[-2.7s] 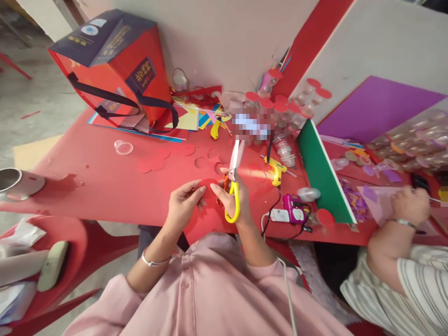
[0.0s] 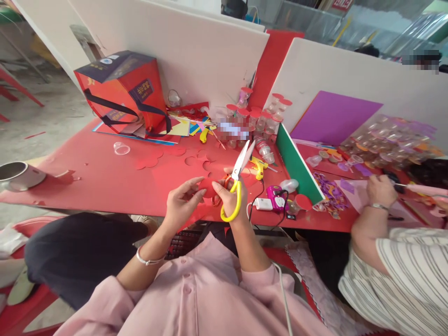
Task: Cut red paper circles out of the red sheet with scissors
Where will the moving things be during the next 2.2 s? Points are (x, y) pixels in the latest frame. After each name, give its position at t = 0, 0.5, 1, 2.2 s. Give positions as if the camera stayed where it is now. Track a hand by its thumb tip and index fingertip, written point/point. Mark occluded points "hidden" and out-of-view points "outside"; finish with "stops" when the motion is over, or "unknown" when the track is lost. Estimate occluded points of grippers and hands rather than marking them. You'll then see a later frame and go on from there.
yellow-handled scissors: (234, 180) (219, 175) hidden hidden
red paper circle: (207, 188) (193, 167) (194, 172) (156, 156)
left hand: (207, 190)/(204, 179) (194, 167)/(192, 175) (195, 171)/(192, 176) (167, 175)/(167, 172)
right hand: (212, 180)/(222, 171) (205, 177)/(208, 169) unknown

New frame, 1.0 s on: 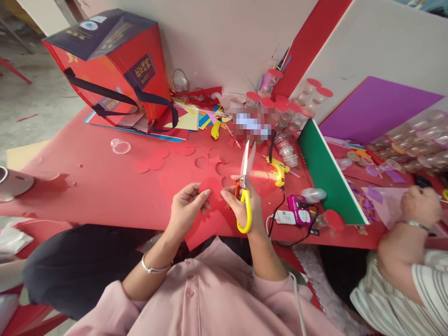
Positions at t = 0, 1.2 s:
red paper circle: (211, 189) (162, 161)
left hand: (213, 189)/(207, 191) (176, 184)/(175, 178)

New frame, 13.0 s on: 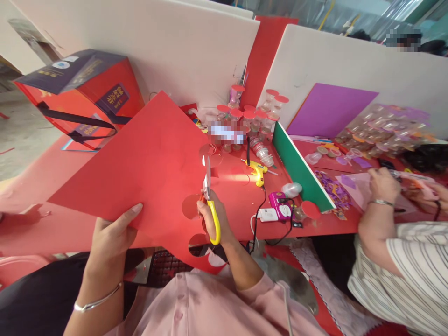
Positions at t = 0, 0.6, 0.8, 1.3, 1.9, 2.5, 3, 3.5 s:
left hand: (142, 199)/(131, 184) (142, 196)/(131, 183) (140, 196)/(129, 180) (135, 194)/(126, 183) (134, 192)/(125, 183) (131, 190)/(124, 180) stops
right hand: (197, 202)/(196, 195) (199, 201)/(198, 194) (199, 201)/(197, 196) (198, 204)/(196, 200) (198, 208)/(196, 201) (198, 209)/(197, 201) (200, 209)/(197, 205) (199, 214)/(196, 203)

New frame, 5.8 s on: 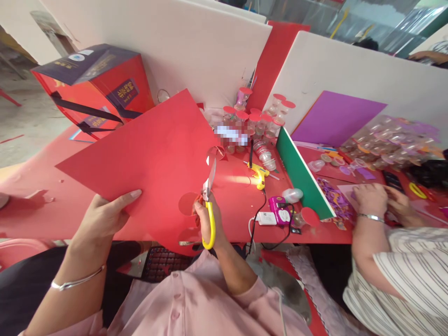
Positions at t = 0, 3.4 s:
right hand: (194, 203)/(195, 198) (203, 197)/(197, 203)

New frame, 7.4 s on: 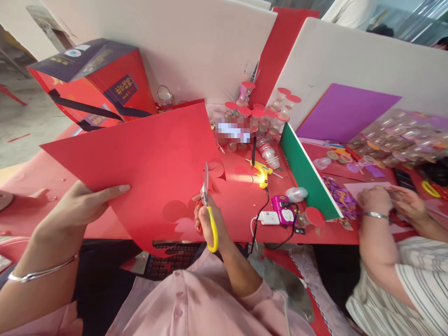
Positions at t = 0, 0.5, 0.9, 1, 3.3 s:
yellow-handled scissors: hidden (211, 198) (206, 203) (206, 204) (204, 206)
left hand: (133, 183)/(129, 173) (130, 186)/(124, 177) (126, 186)/(121, 178) (123, 185)/(121, 179) unknown

